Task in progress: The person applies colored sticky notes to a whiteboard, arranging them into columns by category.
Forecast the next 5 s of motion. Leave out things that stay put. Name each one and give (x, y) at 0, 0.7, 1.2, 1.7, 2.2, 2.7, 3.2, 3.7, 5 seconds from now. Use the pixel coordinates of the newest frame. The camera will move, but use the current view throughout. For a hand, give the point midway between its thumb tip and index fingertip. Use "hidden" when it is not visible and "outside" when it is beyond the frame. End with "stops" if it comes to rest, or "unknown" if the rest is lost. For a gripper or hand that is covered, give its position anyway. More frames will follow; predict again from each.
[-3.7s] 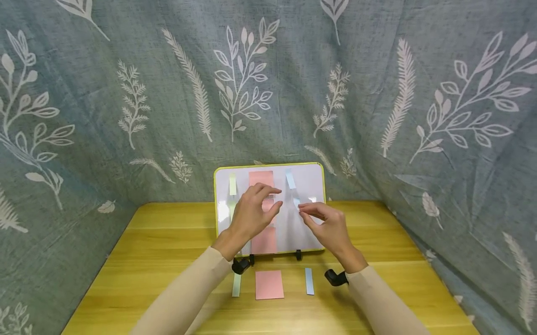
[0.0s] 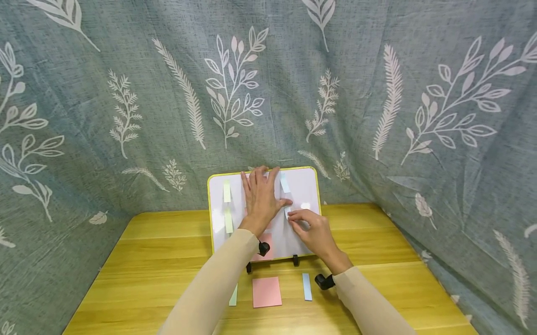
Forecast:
left hand: (291, 184) (288, 182) (284, 188) (281, 205) (288, 225) (295, 253) (297, 269) (301, 282) (308, 282)
right hand: (295, 219) (296, 220) (299, 223) (304, 231) (305, 246) (305, 267) (305, 280) (306, 286) (310, 281)

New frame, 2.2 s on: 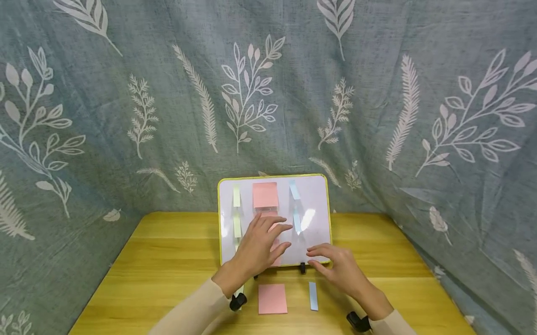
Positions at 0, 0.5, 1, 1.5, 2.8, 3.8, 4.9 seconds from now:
light blue sticky note strip: (314, 296) (314, 296) (314, 296) (314, 296) (314, 297) (313, 292) (314, 281)
left hand: (297, 233) (302, 261) (304, 278) (307, 292) (314, 292) stops
right hand: (313, 255) (312, 276) (311, 289) (312, 296) (316, 290) (316, 282) (319, 267)

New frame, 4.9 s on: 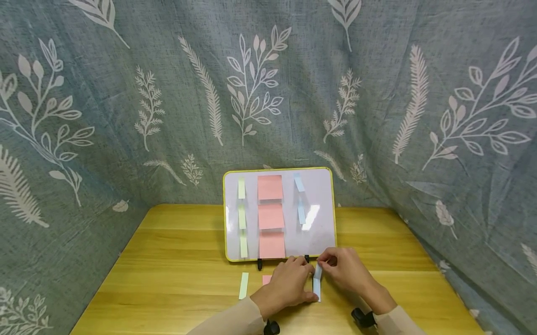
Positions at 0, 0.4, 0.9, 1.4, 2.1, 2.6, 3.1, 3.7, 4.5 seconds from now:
light blue sticky note strip: (318, 273) (319, 267) (321, 264) (323, 252) (317, 238) (310, 238) (307, 239) stops
left hand: (320, 282) (320, 281) (320, 281) (320, 281) (322, 284) (319, 279) (313, 267) (304, 251) (302, 232)
right hand: (323, 259) (325, 254) (326, 251) (330, 244) (327, 241) (320, 243) (316, 244) stops

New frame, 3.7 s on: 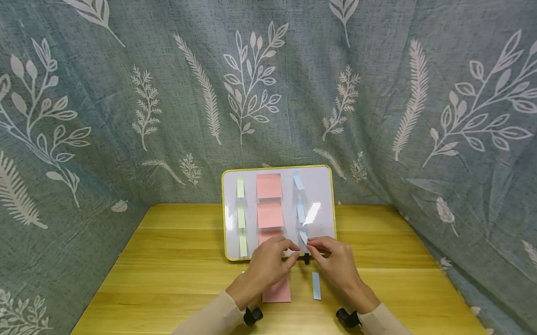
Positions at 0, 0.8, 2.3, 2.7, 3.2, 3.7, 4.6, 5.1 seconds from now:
left hand: (303, 249) (301, 230) (304, 220) (305, 220) (305, 218) (305, 217) (302, 218) (300, 220)

